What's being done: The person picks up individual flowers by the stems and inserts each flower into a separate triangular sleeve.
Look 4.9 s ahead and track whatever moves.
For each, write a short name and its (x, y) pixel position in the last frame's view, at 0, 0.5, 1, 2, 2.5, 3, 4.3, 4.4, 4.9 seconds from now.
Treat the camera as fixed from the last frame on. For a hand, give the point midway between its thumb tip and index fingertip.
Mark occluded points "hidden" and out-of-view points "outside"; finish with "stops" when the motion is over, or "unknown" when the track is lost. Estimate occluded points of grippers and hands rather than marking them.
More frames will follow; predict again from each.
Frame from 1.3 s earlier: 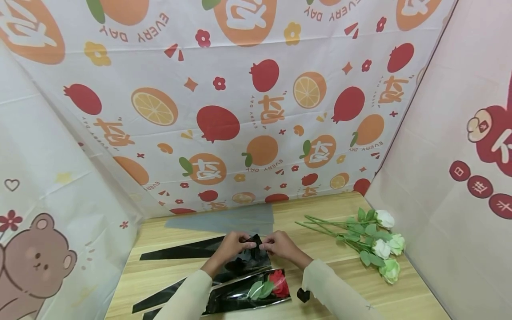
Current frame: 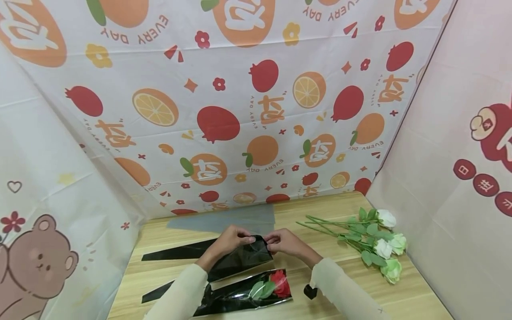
black triangular flower sleeve: (228, 264) (230, 264) (231, 265) (233, 246) (238, 243) stops
left hand: (240, 242) (244, 241) (247, 238) (233, 233) (244, 232) (247, 236) stops
right hand: (250, 244) (246, 247) (241, 244) (255, 238) (253, 232) (255, 235) (262, 233) stops

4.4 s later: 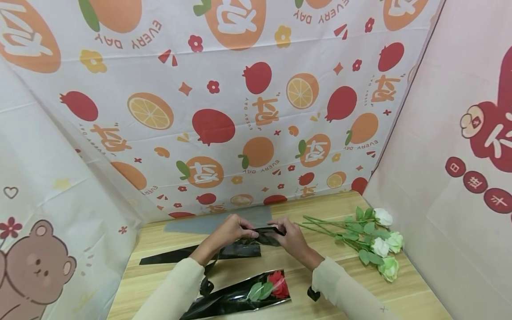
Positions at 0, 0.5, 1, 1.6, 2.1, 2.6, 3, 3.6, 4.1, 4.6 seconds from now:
right hand: (257, 232) (258, 236) (249, 248) (253, 251) (262, 235) (287, 219) (305, 216) (329, 217) (340, 218) (345, 222)

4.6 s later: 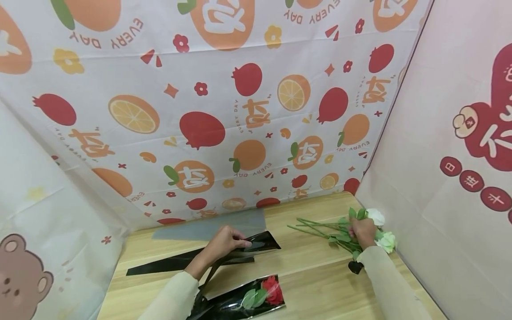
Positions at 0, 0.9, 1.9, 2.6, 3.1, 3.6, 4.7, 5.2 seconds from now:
black triangular flower sleeve: (232, 252) (230, 256) (226, 254) (218, 251) (215, 251) (215, 250) (218, 253) (217, 255)
white rose with leafy stem: (350, 223) (349, 221) (350, 216) (350, 199) (336, 193) (319, 193) (294, 203) (279, 208)
left hand: (237, 246) (237, 250) (231, 250) (223, 246) (217, 245) (217, 243) (221, 244) (221, 243)
right hand: (338, 224) (345, 225) (346, 214) (348, 194) (334, 185) (319, 186) (294, 197) (278, 200)

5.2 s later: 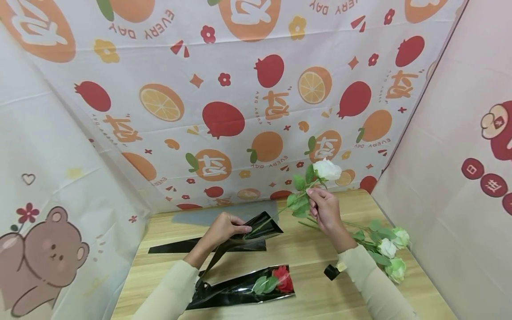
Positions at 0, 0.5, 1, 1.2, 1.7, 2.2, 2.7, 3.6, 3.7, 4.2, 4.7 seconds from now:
white rose with leafy stem: (296, 200) (287, 202) (280, 208) (277, 210) (270, 214) (267, 217) (262, 220) (255, 227) stops
right hand: (294, 193) (284, 196) (277, 199) (275, 201) (268, 206) (264, 208) (260, 213) (252, 213) (250, 213) (249, 219) (248, 223)

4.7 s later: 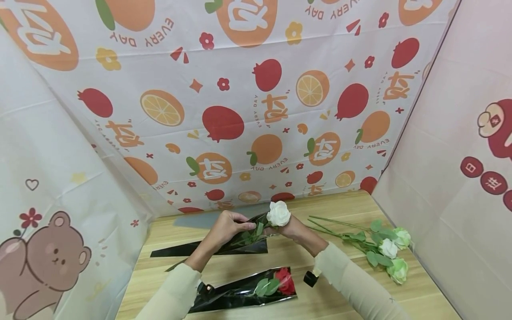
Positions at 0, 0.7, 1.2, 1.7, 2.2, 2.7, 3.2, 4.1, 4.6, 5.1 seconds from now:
white rose with leafy stem: (254, 232) (253, 232) (251, 233) (251, 232) (252, 233) (253, 237) (253, 238) (249, 239) stops
right hand: (249, 225) (250, 225) (257, 224) (270, 218) (280, 194) (265, 203) (260, 205) stops

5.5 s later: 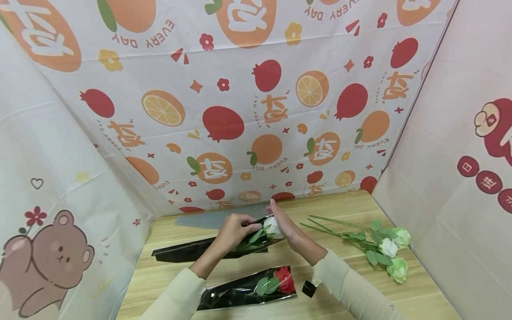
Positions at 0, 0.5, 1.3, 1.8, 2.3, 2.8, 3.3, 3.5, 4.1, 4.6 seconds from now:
black triangular flower sleeve: (228, 246) (227, 251) (228, 253) (229, 253) (230, 252) (237, 262) (232, 264) (227, 259) (231, 252) (231, 262)
white rose with leafy stem: (246, 240) (244, 241) (245, 243) (244, 241) (245, 240) (249, 247) (248, 245) (245, 241) (244, 246) (245, 256)
left hand: (247, 228) (242, 225) (245, 226) (239, 217) (237, 218) (235, 229) (221, 250) (218, 246) (220, 241) (224, 247)
right hand: (256, 205) (259, 203) (249, 213) (263, 218) (260, 229) (261, 228) (265, 227) (266, 230) (266, 253) (269, 264)

